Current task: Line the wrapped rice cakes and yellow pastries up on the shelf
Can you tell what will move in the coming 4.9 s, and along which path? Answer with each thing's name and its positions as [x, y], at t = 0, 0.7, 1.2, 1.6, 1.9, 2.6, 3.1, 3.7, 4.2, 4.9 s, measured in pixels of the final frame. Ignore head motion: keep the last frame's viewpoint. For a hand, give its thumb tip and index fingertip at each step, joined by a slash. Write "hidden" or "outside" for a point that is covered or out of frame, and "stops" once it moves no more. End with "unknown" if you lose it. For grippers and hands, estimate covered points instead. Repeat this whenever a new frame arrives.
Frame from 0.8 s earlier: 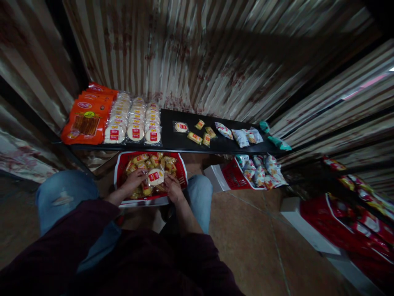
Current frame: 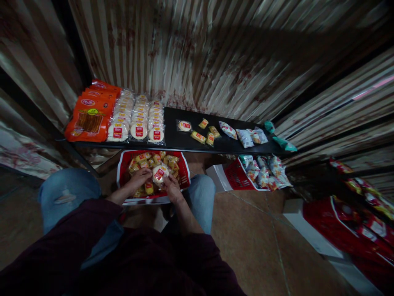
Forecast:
wrapped round white rice cake with red label: [160, 174] [157, 178] [159, 175] [170, 171] [163, 165] [157, 171] [157, 170] [152, 146] [143, 134] [141, 133]
left hand: [155, 173]/[152, 175] [155, 170]/[153, 172] [156, 165]/[155, 168] [162, 170]/[163, 170] [160, 166]/[162, 167] unknown
right hand: [164, 175]/[162, 174] [162, 176]/[160, 175] [164, 174]/[163, 173] [174, 170]/[173, 169] [168, 171]/[165, 166] [157, 177]/[158, 168] [158, 175]/[156, 171] [157, 149]/[155, 144] [149, 141]/[152, 131] [146, 140]/[150, 132]

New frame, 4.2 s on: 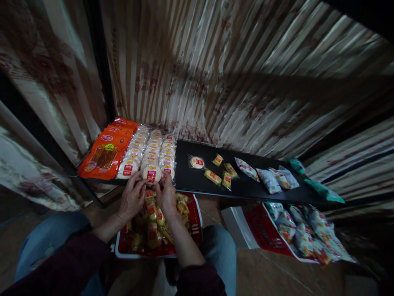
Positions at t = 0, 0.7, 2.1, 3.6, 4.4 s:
left hand: [144, 187]/[149, 180] [143, 185]/[148, 177] [147, 181]/[152, 177] [148, 184]/[154, 176] [158, 190]/[166, 180]
right hand: [157, 183]/[161, 171] [154, 180]/[159, 171] [163, 175]/[166, 163] [162, 175]/[163, 164] [165, 180]/[167, 168]

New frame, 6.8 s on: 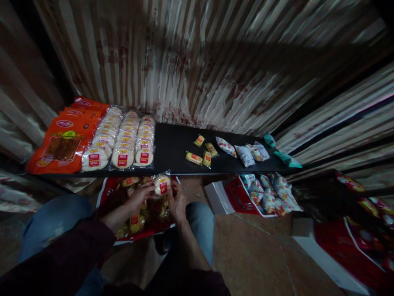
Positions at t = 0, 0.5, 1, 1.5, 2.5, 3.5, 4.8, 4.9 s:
wrapped round white rice cake with red label: [162, 185] [158, 190] [151, 193] [148, 194] [141, 195] [145, 198] [148, 166] [148, 164]
left hand: [157, 187]/[158, 186] [153, 186]/[154, 186] [148, 189]/[146, 190] [145, 194]/[145, 191] [142, 190]/[144, 192] [138, 197]/[140, 185] [139, 178]/[146, 170] [139, 178]/[146, 168]
right hand: [170, 187]/[171, 183] [164, 190]/[162, 185] [160, 192]/[156, 189] [155, 196]/[154, 189] [147, 202]/[145, 194] [152, 205]/[148, 205] [156, 170]/[153, 167] [156, 169]/[154, 166]

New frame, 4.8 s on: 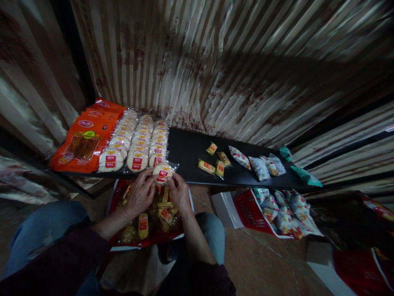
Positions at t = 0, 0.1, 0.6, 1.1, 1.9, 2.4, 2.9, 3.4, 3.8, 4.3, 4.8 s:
wrapped round white rice cake with red label: [163, 173] [162, 171] [161, 167] [160, 165] [159, 164] [157, 161] stops
left hand: [152, 184]/[160, 176] [152, 184]/[160, 175] [152, 184]/[160, 176] [152, 184]/[160, 174] [149, 183]/[155, 168] [148, 182]/[149, 164] stops
right hand: [170, 178]/[166, 174] [169, 175]/[166, 172] [167, 171]/[165, 168] [168, 169]/[171, 162] [160, 167]/[166, 155] [155, 165]/[164, 153] [155, 163]/[163, 152] [155, 161]/[163, 150] [154, 164]/[159, 152] stops

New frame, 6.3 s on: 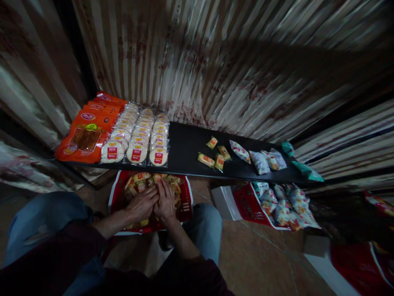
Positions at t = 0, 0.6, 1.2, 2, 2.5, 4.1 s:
left hand: [153, 202]/[164, 193] [134, 200]/[138, 191] [136, 198]/[131, 189] [133, 203]/[129, 194] [144, 209]/[141, 190] [138, 223]/[136, 207]
right hand: [158, 197]/[159, 181] [169, 198]/[170, 191] [163, 198]/[168, 189] [171, 202]/[173, 198] [158, 206]/[162, 196] unknown

